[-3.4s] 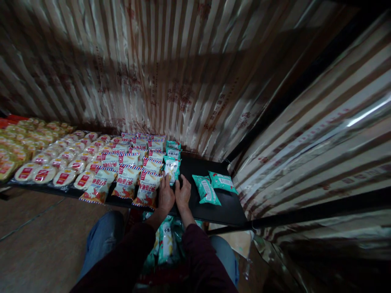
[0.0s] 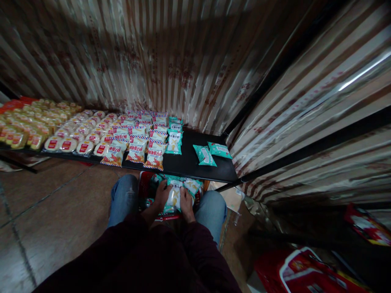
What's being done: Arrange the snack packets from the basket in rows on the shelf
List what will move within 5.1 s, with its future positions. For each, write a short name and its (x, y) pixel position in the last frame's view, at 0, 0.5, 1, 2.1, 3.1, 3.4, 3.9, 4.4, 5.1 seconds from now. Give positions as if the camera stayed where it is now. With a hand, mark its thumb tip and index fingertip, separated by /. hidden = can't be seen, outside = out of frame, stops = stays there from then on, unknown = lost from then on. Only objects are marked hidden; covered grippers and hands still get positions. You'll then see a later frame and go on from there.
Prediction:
teal and white snack packet: (174, 195) (175, 189) (179, 187) (183, 182) (181, 180) stops
left hand: (172, 185)/(170, 182) (171, 179)/(170, 179) (175, 177)/(175, 176) (177, 184)/(179, 178) (183, 183)/(182, 178) (185, 187)/(182, 181) (179, 182)/(179, 177) stops
right hand: (182, 188)/(178, 192) (182, 191)/(181, 184) (185, 192)/(183, 185) (189, 191)/(189, 181) (186, 189)/(186, 179) (186, 188)/(187, 177) (188, 187)/(189, 180) (188, 188)/(188, 181) (190, 188)/(185, 182)

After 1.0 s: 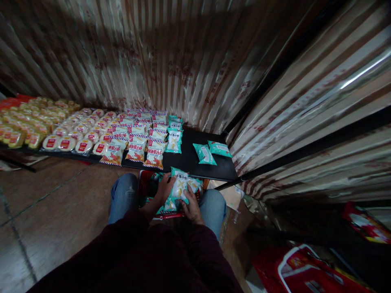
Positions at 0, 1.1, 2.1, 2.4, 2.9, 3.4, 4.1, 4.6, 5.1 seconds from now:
teal and white snack packet: (179, 186) (183, 181) (181, 179) (180, 178) (178, 178) (179, 179) (180, 178) (186, 179) (188, 176)
left hand: (175, 176)/(175, 175) (176, 183)/(179, 177) (183, 183)/(182, 177) (185, 186)/(182, 180) (179, 181)/(179, 177) (178, 180)/(177, 175) (178, 180)/(180, 176) (178, 181)/(180, 176) (181, 186)/(183, 176)
right hand: (185, 191)/(183, 184) (189, 190)/(189, 180) (186, 188)/(186, 178) (186, 187)/(187, 176) (188, 186)/(189, 179) (188, 187)/(188, 180) (190, 187)/(185, 181) (191, 187)/(192, 178) (188, 185)/(192, 178)

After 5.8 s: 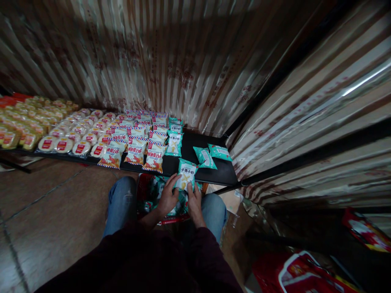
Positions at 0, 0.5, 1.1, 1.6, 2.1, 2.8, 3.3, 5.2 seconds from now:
teal and white snack packet: (186, 176) (182, 163) (179, 154) (177, 151) (176, 150) (176, 150) (176, 150) (174, 154)
left hand: (178, 188)/(182, 177) (174, 176)/(177, 165) (175, 169)/(174, 157) (174, 166)/(176, 155) unknown
right hand: (190, 184)/(189, 178) (185, 170)/(186, 164) (182, 161)/(183, 156) (180, 158)/(181, 154) (179, 157)/(182, 152) (178, 158)/(181, 152) (177, 156)/(182, 149) (164, 200)/(160, 200)

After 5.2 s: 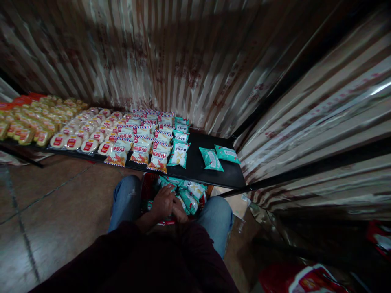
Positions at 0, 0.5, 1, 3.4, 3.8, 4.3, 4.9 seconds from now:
left hand: (170, 200)/(174, 194) (158, 202)/(158, 201) (162, 196)/(161, 193) (172, 187)/(173, 188) (171, 188)/(174, 186) (181, 192)/(183, 187) (181, 194)/(179, 187)
right hand: (167, 201)/(164, 200) (156, 211)/(157, 197) (155, 211)/(152, 203) (185, 197)/(182, 194) (185, 198)/(183, 194) (186, 198)/(186, 191) (185, 200)/(182, 193)

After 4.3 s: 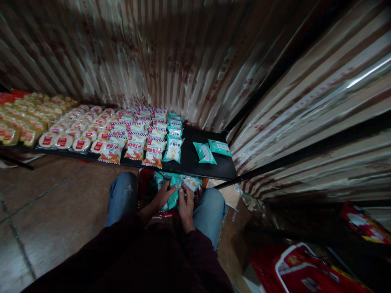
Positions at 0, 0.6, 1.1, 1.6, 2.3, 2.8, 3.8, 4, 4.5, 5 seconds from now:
left hand: (177, 185)/(179, 181) (177, 187)/(175, 181) (173, 185)/(174, 183) (171, 183)/(174, 185) (172, 184)/(175, 183) (170, 180)/(173, 179) (175, 187)/(176, 182) (176, 187)/(175, 183) (177, 189)/(170, 179) (177, 187)/(172, 178)
right hand: (182, 191)/(182, 185) (181, 193)/(178, 186) (180, 191)/(183, 186) (182, 192)/(182, 186) (184, 193)/(183, 187) (183, 195)/(180, 190) (184, 197)/(186, 188) (182, 198)/(186, 188) (175, 199)/(181, 188) (178, 195)/(181, 187)

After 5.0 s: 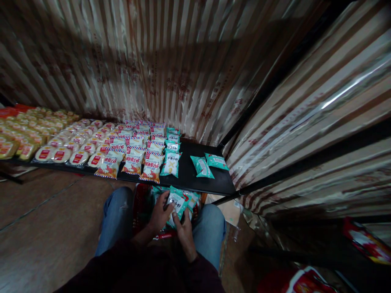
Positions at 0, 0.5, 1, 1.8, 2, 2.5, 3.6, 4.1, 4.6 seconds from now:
teal and white snack packet: (176, 205) (176, 199) (176, 184) (174, 170) stops
left hand: (174, 204)/(170, 193) (174, 206)/(170, 194) (173, 191)/(168, 180) (171, 176)/(166, 167) (171, 176)/(166, 167) (171, 177)/(167, 167) stops
right hand: (175, 212)/(179, 203) (177, 207)/(181, 197) (177, 191)/(182, 181) (175, 174)/(179, 167) unknown

